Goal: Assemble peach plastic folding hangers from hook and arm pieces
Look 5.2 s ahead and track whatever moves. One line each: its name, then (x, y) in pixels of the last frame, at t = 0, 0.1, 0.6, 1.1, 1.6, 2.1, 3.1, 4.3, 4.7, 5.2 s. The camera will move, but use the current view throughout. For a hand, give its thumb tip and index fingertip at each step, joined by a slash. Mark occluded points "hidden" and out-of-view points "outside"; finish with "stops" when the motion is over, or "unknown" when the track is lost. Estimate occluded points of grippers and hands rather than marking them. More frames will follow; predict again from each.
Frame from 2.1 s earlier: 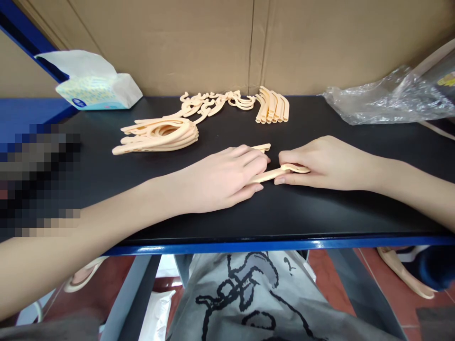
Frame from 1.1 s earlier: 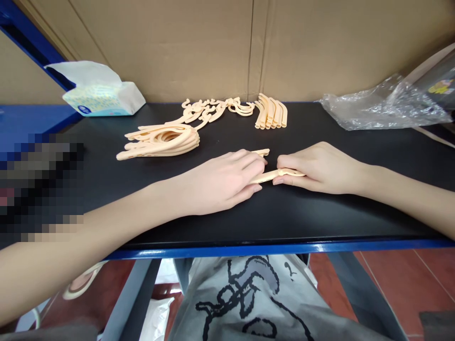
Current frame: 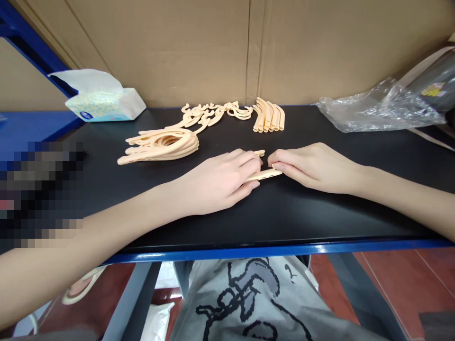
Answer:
peach hanger arm extension piece: hidden hidden (285, 166) (286, 168) (286, 169) (288, 171) (289, 171) (288, 169) (278, 164) (279, 173)
right hand: (276, 166)/(275, 171) (276, 166)/(276, 171) (272, 175)/(282, 175) (272, 176)/(285, 177) (272, 177)/(286, 177) (273, 178)/(287, 177) (273, 178)/(289, 177) (275, 174)/(276, 172) (274, 168)/(267, 166) (270, 181)/(278, 178)

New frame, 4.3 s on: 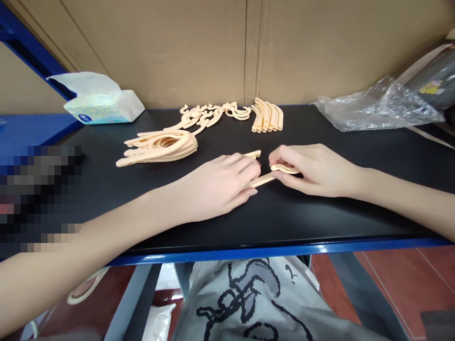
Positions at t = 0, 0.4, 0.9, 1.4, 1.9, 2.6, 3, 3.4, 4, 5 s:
peach folding hanger body with hook: (252, 182) (253, 181) (250, 185) (252, 185) (244, 183) (246, 186) (263, 188) (257, 176) (251, 177) (252, 171)
peach hanger arm extension piece: (287, 169) (277, 164) (278, 174) (280, 176) (287, 178) (288, 179) (288, 165) (286, 172) hidden (278, 157)
left hand: (255, 189)/(252, 186) (257, 188)/(253, 181) (248, 181)/(254, 181) (247, 182)/(256, 180) (236, 173)/(252, 171) (238, 172)/(255, 170) (242, 173)/(270, 177) (256, 178)/(258, 173) (260, 190)/(258, 178) (260, 178)/(255, 179)
right hand: (273, 174)/(275, 172) (273, 169)/(266, 167) (269, 181)/(277, 178) (269, 183)/(276, 180) (276, 181)/(286, 183) (272, 192)/(281, 181) (279, 170)/(266, 166) (273, 180)/(272, 176) (275, 161)/(280, 168) (277, 166)/(274, 167)

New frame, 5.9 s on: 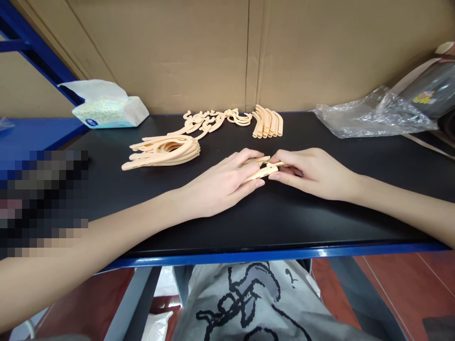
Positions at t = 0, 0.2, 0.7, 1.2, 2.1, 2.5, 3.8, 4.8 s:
peach folding hanger body with hook: (255, 174) (256, 172) (258, 173) (260, 175) (250, 188) (244, 184) (248, 188) (247, 191)
peach hanger arm extension piece: (278, 165) (283, 163) (282, 168) (274, 172) (303, 155) (308, 163) (274, 158) (284, 182)
left hand: (263, 182)/(270, 173) (264, 182)/(271, 172) (265, 182)/(271, 174) (264, 184)/(271, 178) (255, 179)/(257, 192) (244, 172)/(254, 181) stops
right hand: (269, 176)/(275, 176) (269, 176)/(271, 177) (269, 177)/(282, 182) (270, 178)/(281, 183) (286, 175)/(289, 183) (271, 191)/(283, 186) (287, 167)/(285, 178) (275, 200)/(289, 191)

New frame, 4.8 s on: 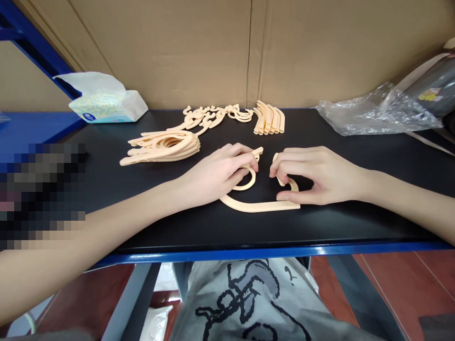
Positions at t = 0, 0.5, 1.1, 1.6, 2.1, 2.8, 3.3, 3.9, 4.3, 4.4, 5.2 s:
peach hanger arm extension piece: (286, 179) (287, 176) (280, 171) (276, 172) (279, 172) (283, 171) stops
left hand: (247, 170)/(254, 176) (248, 170)/(255, 175) (248, 171)/(255, 176) (251, 173)/(255, 175) (250, 174)/(256, 175) (251, 178)/(256, 174) (251, 180)/(257, 172) stops
right hand: (276, 197)/(291, 188) (276, 199)/(285, 183) (276, 202)/(279, 186) (278, 201)/(274, 189) (276, 200)/(276, 185) (277, 202)/(277, 181) stops

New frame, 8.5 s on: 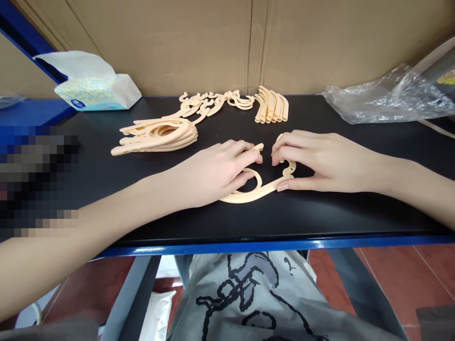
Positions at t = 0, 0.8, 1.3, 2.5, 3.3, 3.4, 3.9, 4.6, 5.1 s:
peach folding hanger body with hook: (252, 187) (251, 187) (250, 185) (257, 186) (284, 188) (284, 188) (273, 187) (269, 181) (262, 178)
peach hanger arm extension piece: (289, 162) (290, 163) (290, 159) (281, 155) (275, 154) (275, 154) (289, 157) (286, 162) (293, 175)
left hand: (253, 174)/(260, 163) (252, 174)/(259, 165) (253, 174)/(259, 166) (251, 175)/(262, 165) (251, 173)/(273, 169) (251, 174)/(272, 170) (248, 165)/(254, 165) (257, 173)/(261, 165) (234, 160)/(252, 160)
right hand: (279, 190)/(276, 169) (278, 190)/(284, 172) (278, 175)/(286, 167) (278, 178)/(290, 172) (288, 157)/(281, 167) (288, 156)/(281, 167) (286, 159)/(280, 163) (281, 167)/(274, 169) (281, 192)/(277, 180)

